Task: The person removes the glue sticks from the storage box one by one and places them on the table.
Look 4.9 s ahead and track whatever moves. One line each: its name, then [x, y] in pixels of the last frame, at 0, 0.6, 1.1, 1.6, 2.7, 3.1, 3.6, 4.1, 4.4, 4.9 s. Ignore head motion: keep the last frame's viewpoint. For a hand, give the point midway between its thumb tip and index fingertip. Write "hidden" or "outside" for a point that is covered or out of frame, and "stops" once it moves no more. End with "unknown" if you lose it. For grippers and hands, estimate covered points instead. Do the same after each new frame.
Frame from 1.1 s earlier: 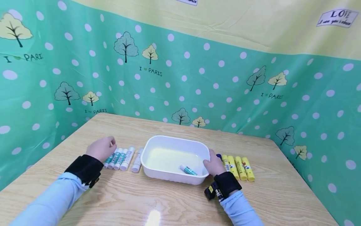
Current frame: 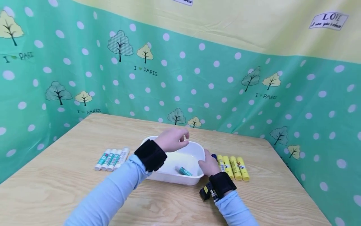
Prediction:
white glue stick with teal label: [183, 171] [183, 171] [186, 171] hidden hidden hidden [150, 140] [116, 146] [104, 151] [98, 155]
left hand: [185, 142] [187, 164] [181, 169] [178, 161] [172, 161] [172, 152] [150, 142] [116, 147] [103, 152] [95, 153]

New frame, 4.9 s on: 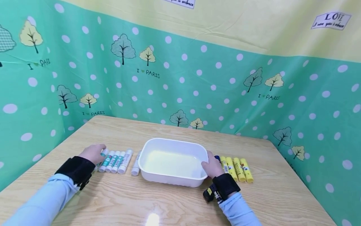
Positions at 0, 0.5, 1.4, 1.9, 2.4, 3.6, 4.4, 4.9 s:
white glue stick with teal label: [103, 156] [103, 157] [111, 158] [111, 159] [109, 160] stops
white glue stick with teal label: [106, 162] [106, 162] [115, 161] stops
left hand: [100, 154] [98, 156] [108, 155] [108, 154] [106, 153] [184, 148] [184, 170] [179, 172]

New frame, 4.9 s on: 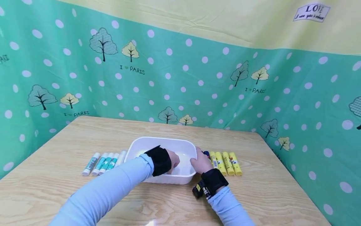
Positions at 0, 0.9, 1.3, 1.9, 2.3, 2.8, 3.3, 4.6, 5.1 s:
dark blue glue stick: hidden [176, 164] [172, 162] [169, 160] [147, 138] [111, 141] [86, 151] [88, 161] [88, 161]
left hand: [166, 171] [169, 166] [166, 164] [164, 163] [145, 143] [108, 143] [81, 155] [82, 159] [81, 159]

